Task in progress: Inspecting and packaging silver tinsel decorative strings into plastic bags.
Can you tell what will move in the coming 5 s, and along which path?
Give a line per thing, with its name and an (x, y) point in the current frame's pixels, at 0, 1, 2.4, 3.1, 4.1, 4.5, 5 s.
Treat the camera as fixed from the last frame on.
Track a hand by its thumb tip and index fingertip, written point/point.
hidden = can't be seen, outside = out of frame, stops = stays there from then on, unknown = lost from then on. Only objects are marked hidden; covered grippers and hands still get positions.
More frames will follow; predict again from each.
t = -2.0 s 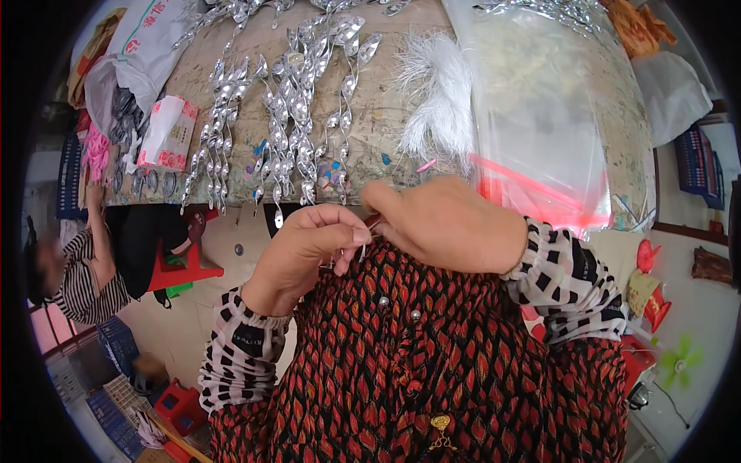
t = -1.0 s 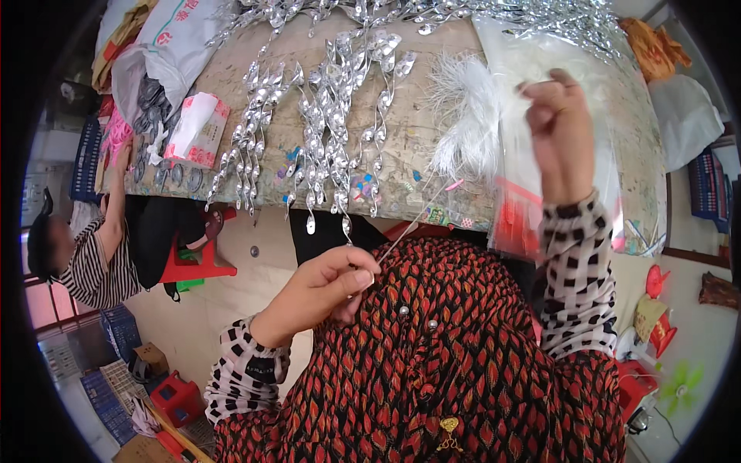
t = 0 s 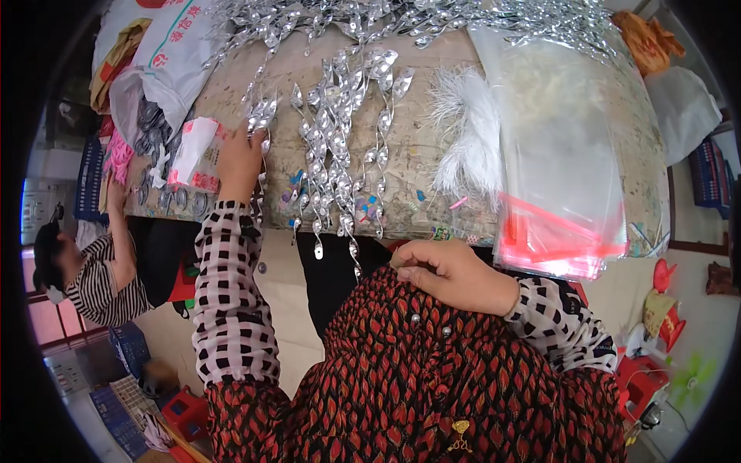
silver spiral ornament: hidden (286, 109) (351, 257) (396, 193) (356, 230) (377, 230) (391, 225)
thin white string: hidden hidden hidden (436, 151) (402, 222) (410, 198) (410, 194)
left hand: (262, 129)/(244, 116) (296, 120)/(282, 101) (372, 243)/(385, 245) (439, 168)/(434, 172) (391, 213)/(358, 232) (371, 199)/(397, 205) (386, 217)/(404, 216)
right hand: (406, 273)/(401, 263) (316, 193)/(314, 157) (446, 149)/(443, 134) (455, 153)/(459, 146) (414, 228)/(411, 217) (426, 213)/(425, 210) (427, 215)/(424, 208)

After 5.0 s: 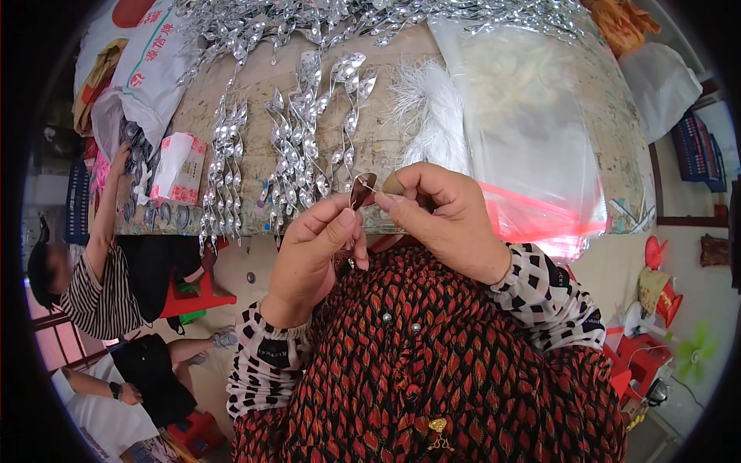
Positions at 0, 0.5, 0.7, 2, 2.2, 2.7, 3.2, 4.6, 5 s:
silver spiral ornament: (353, 218) (360, 212) (366, 212) (336, 218) (336, 220) (342, 218) (345, 219) hidden hidden
thin white string: (368, 186) (378, 189) (377, 193) (369, 184) (372, 188) (369, 185) (370, 190) (382, 222) (395, 205)
left hand: (346, 210)/(366, 209) (359, 224)/(370, 195) (360, 226)/(364, 191) (340, 224)/(343, 197) (339, 228)/(344, 201) (340, 225)/(345, 199) (344, 226)/(349, 201) (363, 222)/(374, 230) (367, 232)/(376, 236)
right hand: (386, 205)/(383, 198) (388, 209)/(392, 183) (387, 209)/(398, 176) (395, 172)/(397, 166) (406, 179)/(404, 176) (403, 167)/(397, 163) (399, 175)/(391, 169) (388, 205)/(384, 192) (439, 154)/(415, 158)

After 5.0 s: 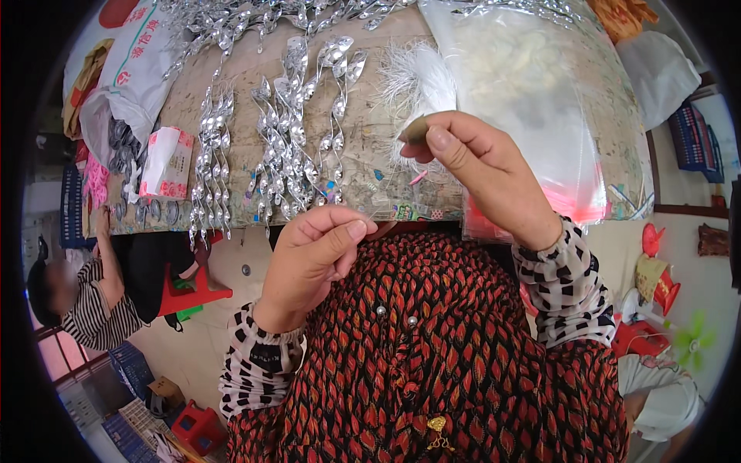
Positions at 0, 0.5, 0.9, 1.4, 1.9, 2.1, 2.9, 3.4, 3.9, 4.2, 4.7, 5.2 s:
thin white string: (387, 191) (389, 228) (389, 229) (388, 238) (383, 243) (383, 240) (384, 241) (346, 207) (342, 218) (352, 261) (358, 251) hidden
left hand: (357, 221)/(368, 224) (360, 240)/(369, 236) (361, 249)/(370, 240) (364, 252)/(373, 240) (357, 251)/(364, 244) (358, 252)/(363, 243) (350, 252)/(357, 245) (339, 239)/(344, 223) (343, 237)/(346, 229) (343, 242)/(346, 243) (346, 247)/(349, 251) (330, 254)/(331, 256)
right hand: (434, 135)/(408, 140) (407, 200)/(393, 192) (420, 263)/(419, 238) (409, 250)/(412, 235) (414, 233)/(409, 216) (405, 231)/(397, 216) (414, 237)/(403, 251) (380, 247)/(369, 233) (374, 260)/(363, 240) (377, 250)/(372, 225) (357, 264)/(344, 228) (480, 65)/(494, 39)

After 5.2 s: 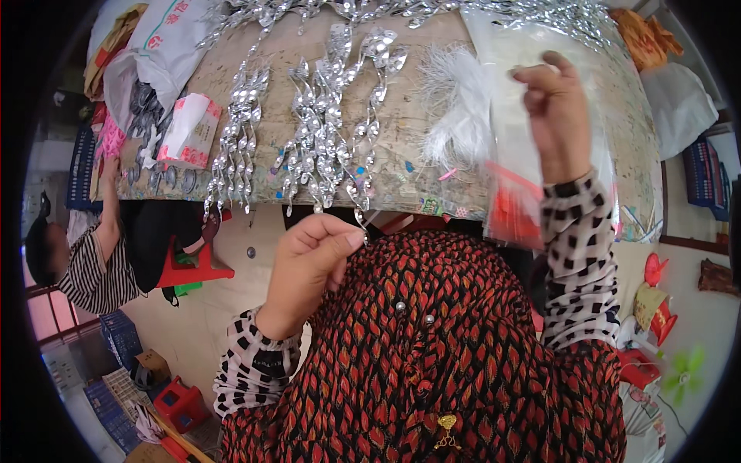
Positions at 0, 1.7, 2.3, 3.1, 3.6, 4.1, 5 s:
silver spiral ornament: (374, 113) (373, 107) (392, 104) (435, 109) (448, 104) (252, 219) (338, 206)
left hand: (356, 235)/(356, 237) (350, 154)/(322, 106) (348, 158)/(335, 113) (325, 240)/(324, 230) (351, 217)/(357, 220) (229, 246)/(219, 182) (365, 188)/(365, 186)
right hand: (515, 74)/(529, 52) (366, 152)/(382, 148) (385, 122)/(389, 131) (427, 133)/(427, 140) (441, 123)/(439, 131) (337, 236)/(336, 228) (430, 140)/(424, 135)

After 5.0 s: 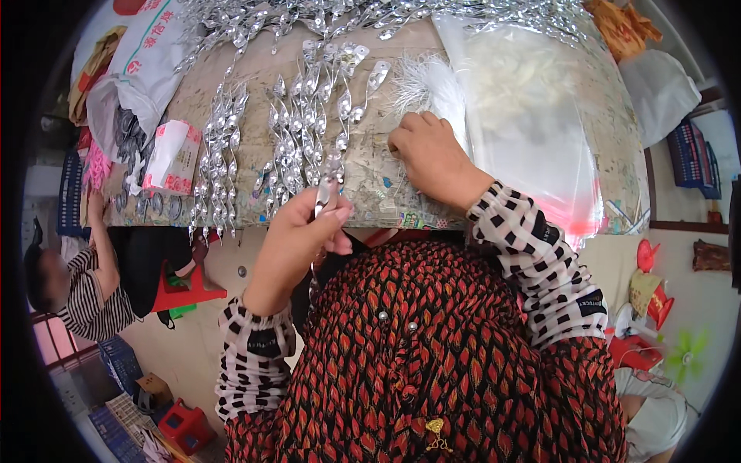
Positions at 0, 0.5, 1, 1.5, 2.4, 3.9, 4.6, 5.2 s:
silver spiral ornament: (320, 226) (342, 193) (351, 188) (351, 189) (343, 196) (360, 200) (365, 195) (378, 198)
thin white string: hidden hidden hidden hidden hidden (400, 155) (386, 167) (388, 170)
left hand: (343, 208)/(344, 205) (377, 170)/(369, 166) (385, 164)/(379, 162) (386, 166)/(381, 165) (377, 170)/(373, 174) (359, 200)/(375, 181) (372, 214)/(368, 176) (385, 225)/(375, 175)
right hand: (407, 152)/(400, 147) (416, 143)/(412, 138) (415, 149)/(409, 143) (415, 149)/(408, 143) (419, 149)/(407, 133) (415, 169)/(417, 160) (408, 185)/(410, 177) (405, 183)/(414, 156)

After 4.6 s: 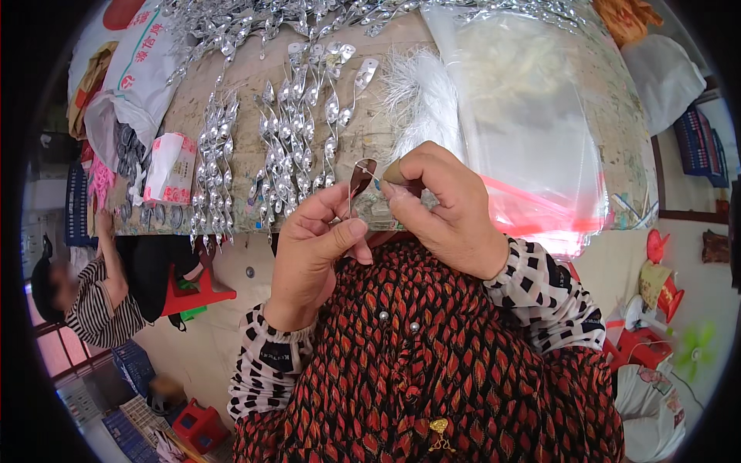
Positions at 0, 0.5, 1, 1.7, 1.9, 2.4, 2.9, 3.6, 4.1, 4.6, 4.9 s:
silver spiral ornament: (353, 203) (366, 205) (359, 209) (311, 237) (317, 231) (321, 237) (340, 237) (316, 247) hidden hidden hidden
thin white string: (370, 174) (374, 176) (373, 178) (349, 188) (352, 188) (356, 196) (356, 211) (354, 171) (328, 275) (349, 236) (350, 248)
left hand: (360, 222)/(356, 182) (374, 233)/(362, 181) (367, 240)/(361, 186) (323, 246)/(324, 207) (321, 248)/(324, 210) (321, 252)/(326, 216) (331, 259)/(341, 224) (322, 270)/(321, 235) (323, 281)/(353, 255) (331, 246)/(337, 243) (334, 251)/(339, 247)
right hand: (395, 192)/(396, 184) (392, 190)/(401, 161) (380, 187)/(379, 157) (371, 173)/(376, 165) (376, 169)/(380, 160) (379, 170)/(381, 163) (363, 183)/(363, 179) (369, 127)/(365, 131) (318, 221)/(316, 222) (377, 216)/(348, 188) (373, 245)/(366, 239)

